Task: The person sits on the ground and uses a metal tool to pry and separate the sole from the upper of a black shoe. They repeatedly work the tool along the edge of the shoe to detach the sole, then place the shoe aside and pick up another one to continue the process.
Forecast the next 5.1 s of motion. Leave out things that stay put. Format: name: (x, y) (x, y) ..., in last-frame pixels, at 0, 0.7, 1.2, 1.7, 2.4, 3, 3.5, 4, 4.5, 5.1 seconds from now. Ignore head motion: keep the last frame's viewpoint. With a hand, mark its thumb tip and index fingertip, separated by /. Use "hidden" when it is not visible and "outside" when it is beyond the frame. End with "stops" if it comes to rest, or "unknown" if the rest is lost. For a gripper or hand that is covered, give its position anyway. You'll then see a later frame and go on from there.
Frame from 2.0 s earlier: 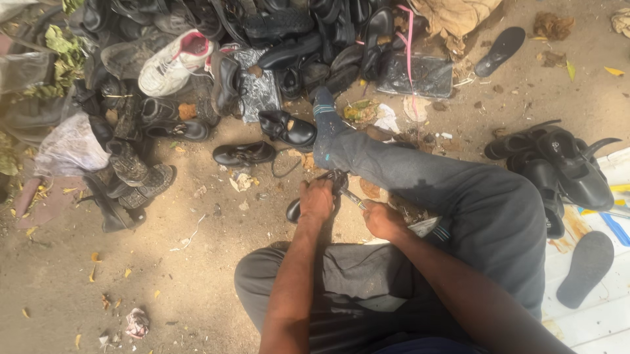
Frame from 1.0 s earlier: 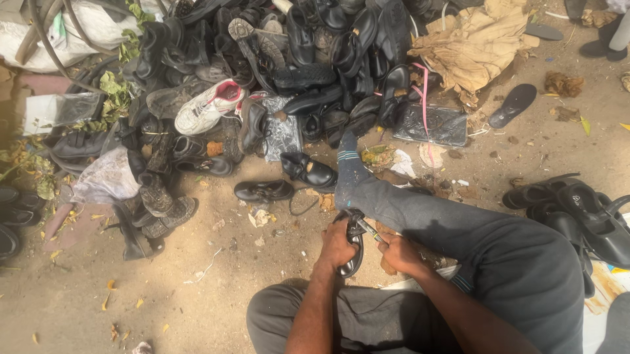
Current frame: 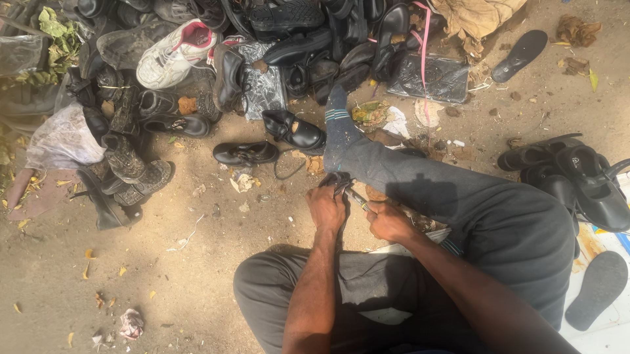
knife with yellow handle: (360, 201) (350, 206) (358, 225) (355, 213) (359, 230) (365, 238) (348, 255) (358, 247) (352, 253) (343, 213)
black strap shoe (upper): (335, 193) (333, 194) (332, 202) (331, 190) (341, 187) (346, 191) (339, 189) (320, 198) (326, 199) (319, 192)
left hand: (339, 189)/(339, 191) (337, 190)/(335, 189) (327, 195)/(316, 188) (342, 209)/(334, 204) (347, 205)/(346, 204) (348, 205)/(350, 204) (338, 196)/(341, 197) (339, 209)/(339, 195) (341, 210)/(346, 196) (329, 208)/(319, 205)
right hand: (366, 214)/(367, 216) (360, 220)/(362, 212) (365, 234)/(365, 227) (361, 225)/(361, 221) (362, 248)/(364, 246) (369, 256)/(366, 255) (351, 269)/(353, 254) (356, 262)/(358, 260) (345, 259)/(345, 262) (351, 227)/(349, 208)

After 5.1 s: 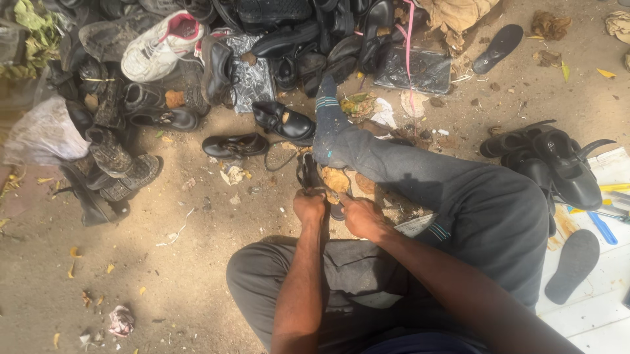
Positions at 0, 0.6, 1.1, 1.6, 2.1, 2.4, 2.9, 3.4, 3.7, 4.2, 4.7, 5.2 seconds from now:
knife with yellow handle: (338, 197) (336, 203) (346, 215) (360, 200) (363, 191) (372, 192) (348, 200) (350, 203) (355, 205) (364, 212) (361, 202) (359, 196)
black strap shoe (upper): (312, 178) (295, 183) (281, 198) (282, 189) (274, 181) (267, 191) (324, 185) (320, 182) (318, 182) (289, 186) (315, 183) (292, 187)
left hand: (322, 194)/(312, 191) (317, 197)/(307, 194) (310, 204)/(297, 203) (320, 193)/(302, 191) (283, 190)/(281, 193) (279, 181)/(274, 177) (334, 184)/(335, 180) (338, 187)/(339, 182) (342, 187)/(342, 185) (318, 188)/(310, 189) (338, 209)/(328, 186) (304, 203)/(299, 203)
right hand: (346, 210)/(343, 192) (352, 214)/(339, 201) (370, 221)/(359, 213) (375, 216)/(366, 198) (373, 208)/(369, 194) (385, 199)/(379, 185) (360, 216)/(356, 202) (362, 215)/(357, 204) (361, 215)/(360, 209) (379, 221)/(387, 234) (374, 211)/(372, 210) (373, 210)/(372, 214)

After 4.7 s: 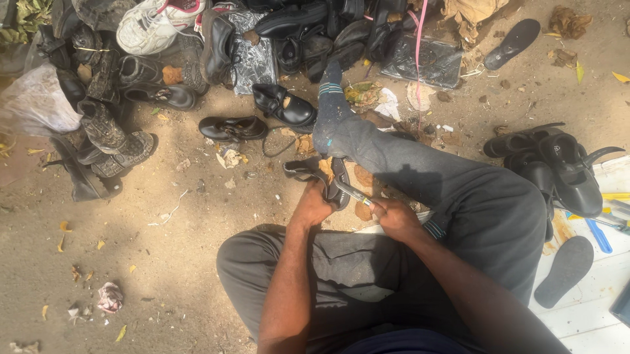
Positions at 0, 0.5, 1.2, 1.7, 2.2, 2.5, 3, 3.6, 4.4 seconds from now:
knife with yellow handle: (358, 196) (357, 190) (375, 182) (390, 176) (374, 169) (369, 173) (358, 182) (348, 192) (327, 184)
black strap shoe (upper): (312, 175) (288, 179) (428, 144) hidden hidden hidden hidden hidden hidden
black shoe sole: (338, 184) (338, 184) (338, 184) (330, 195) hidden hidden hidden hidden hidden
small black leather shoe: (233, 128) (233, 128) (233, 128) (233, 128) (233, 128) (235, 125) (291, 173) (306, 178) (306, 173)
left hand: (335, 203)/(325, 179) (300, 195)/(295, 196) (308, 205)/(309, 205) (314, 206)/(317, 211) (165, 132)/(152, 129) (267, 122)/(260, 127) (309, 200)/(289, 196) (305, 187)/(298, 181) (310, 186)/(307, 185)
right hand: (371, 205)/(369, 204) (370, 205)/(369, 209) (443, 131)/(453, 132) (377, 187)/(377, 198) (372, 186)/(370, 188) (370, 190)/(370, 195) (362, 197)/(364, 199) (360, 212)/(366, 206) (342, 198)/(347, 191)

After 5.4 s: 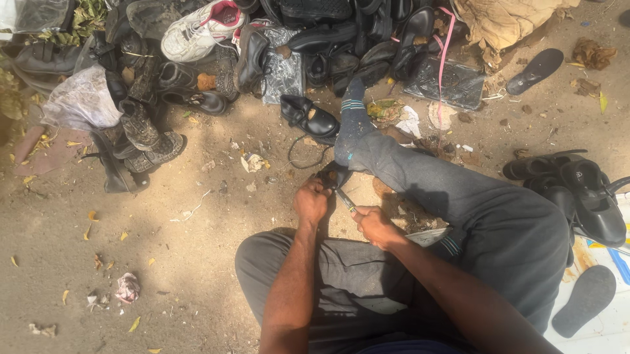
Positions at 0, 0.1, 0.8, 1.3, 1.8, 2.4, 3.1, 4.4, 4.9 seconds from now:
knife with yellow handle: (348, 202) (346, 204) (341, 202) (343, 206) (331, 217) (340, 219) (361, 216) (354, 212) (362, 227)
small black leather shoe: (328, 180) (329, 180) (330, 178) (330, 178) (329, 182) (332, 187) (347, 187) (349, 188) (357, 191)
left hand: (329, 191)/(324, 194) (331, 192)/(324, 194) (327, 190)/(324, 191) (324, 188)/(323, 188) (325, 189)/(323, 189) (323, 208)/(325, 204) (349, 201)/(346, 197) (349, 198)/(352, 194) (356, 197)/(358, 193)
right hand: (355, 215)/(354, 209) (354, 218)/(349, 218) (343, 214)/(342, 209) (347, 222)/(344, 225) (334, 229)/(336, 224) (342, 232)/(343, 228) (363, 230)/(364, 224) (358, 226)/(356, 222) (357, 233)/(361, 228)

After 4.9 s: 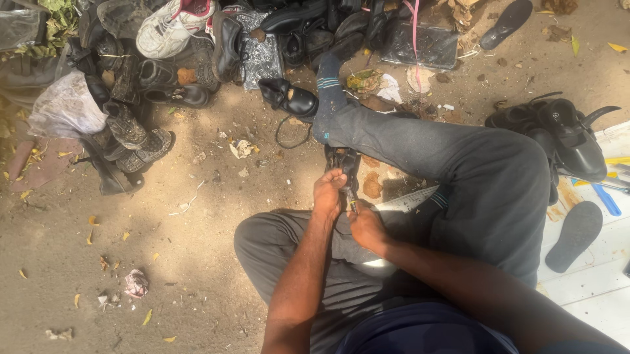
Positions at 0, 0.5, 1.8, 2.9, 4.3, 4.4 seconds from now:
knife with yellow handle: (351, 203) (359, 215) (363, 212) (344, 173) (332, 177) (333, 179)
small black leather shoe: (343, 169) (344, 171) (349, 174) (309, 178) (310, 170) (312, 169)
left hand: (343, 175)/(344, 170) (347, 176)/(349, 171) (351, 195)/(351, 191) (327, 162)/(323, 158) (313, 158)/(313, 154) (312, 158)/(312, 154)
right hand: (347, 209)/(351, 203) (356, 226)/(358, 216) (361, 223)/(358, 222) (351, 184)/(351, 177) (342, 191)/(342, 189) (338, 195)/(341, 191)

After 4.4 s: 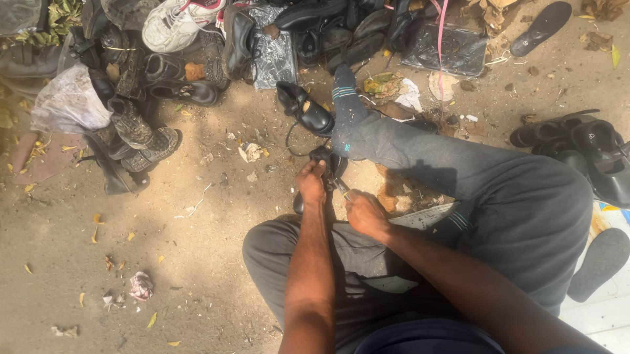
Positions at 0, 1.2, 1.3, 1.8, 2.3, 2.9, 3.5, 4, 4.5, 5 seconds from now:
knife with yellow handle: (343, 188) (352, 186) (353, 187) (350, 196) (348, 206) (344, 230) (362, 205) (330, 179) (336, 200) (338, 213)
small black leather shoe: (321, 175) (324, 170) (325, 170) (324, 173) (329, 175) (335, 173) (298, 202) (315, 202) (311, 210) (314, 222)
left hand: (322, 163)/(322, 160) (341, 181)/(331, 171) (337, 184)/(329, 172) (330, 176)/(329, 170) (330, 169)/(331, 163) (327, 165)/(328, 162) (304, 177)/(283, 159) (326, 190)/(317, 194) (327, 210)/(323, 213) (338, 233)/(335, 236)
right hand: (347, 205)/(350, 200) (359, 197)/(359, 185) (358, 198)/(358, 186) (358, 209)/(356, 205) (352, 222)/(352, 222) (343, 244)/(344, 240) (368, 217)/(375, 194) (350, 196)/(338, 178) (357, 208)/(345, 198) (361, 218)/(347, 209)

